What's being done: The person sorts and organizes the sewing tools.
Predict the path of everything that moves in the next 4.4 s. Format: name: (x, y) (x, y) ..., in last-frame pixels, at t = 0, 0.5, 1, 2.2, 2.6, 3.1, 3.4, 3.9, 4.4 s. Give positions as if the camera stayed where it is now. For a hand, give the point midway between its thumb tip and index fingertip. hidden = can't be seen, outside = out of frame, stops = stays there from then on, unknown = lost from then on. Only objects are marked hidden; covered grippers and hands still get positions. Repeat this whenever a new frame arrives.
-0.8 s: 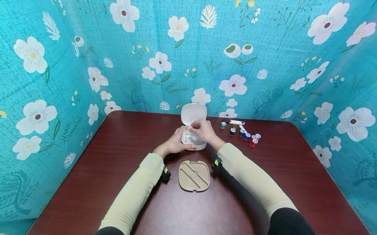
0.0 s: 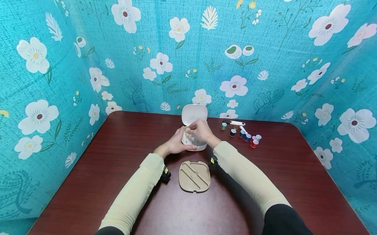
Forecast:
right hand: (191, 130) (190, 131) (191, 131) (205, 129) (209, 132) (218, 133) (227, 133) (235, 131) (236, 131)

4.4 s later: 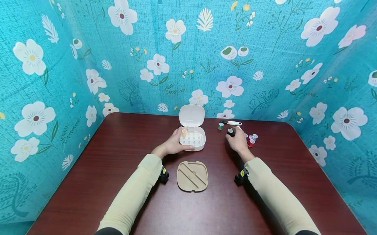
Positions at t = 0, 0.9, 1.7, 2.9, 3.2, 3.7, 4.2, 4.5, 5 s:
black thread spool: (230, 133) (229, 132) (228, 133) (222, 134) (220, 133) (217, 133) (214, 132) stops
right hand: (233, 131) (233, 129) (232, 130) (226, 130) (225, 130) (222, 129) (219, 129) (218, 128) (216, 129)

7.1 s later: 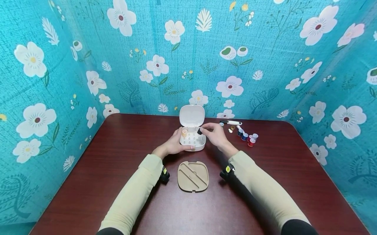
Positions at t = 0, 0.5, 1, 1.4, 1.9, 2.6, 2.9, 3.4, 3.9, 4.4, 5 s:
black thread spool: (200, 131) (198, 131) (197, 130) (195, 131) (193, 131) (192, 132) stops
right hand: (204, 128) (202, 127) (200, 128) (198, 128) (196, 128) (195, 129) (194, 130) (192, 131) stops

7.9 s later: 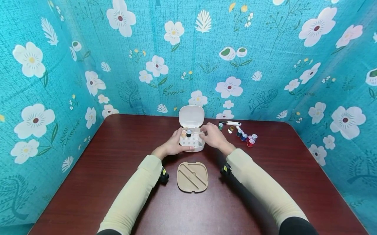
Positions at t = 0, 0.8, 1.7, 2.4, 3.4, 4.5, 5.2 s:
right hand: (203, 133) (207, 133) (212, 133) (217, 132) (225, 128) (226, 124) (226, 124)

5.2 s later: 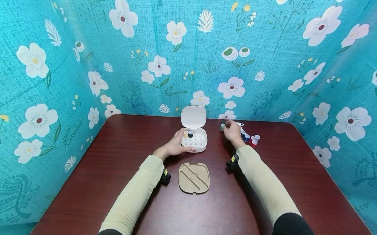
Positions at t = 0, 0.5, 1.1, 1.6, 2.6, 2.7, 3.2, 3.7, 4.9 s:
green thread spool: (223, 127) (222, 127) (222, 128) (222, 128) (219, 131) (218, 131) (216, 131) (214, 131) (206, 130)
right hand: (228, 124) (227, 125) (226, 125) (226, 125) (225, 127) (224, 128) (223, 128) (220, 128) (211, 128)

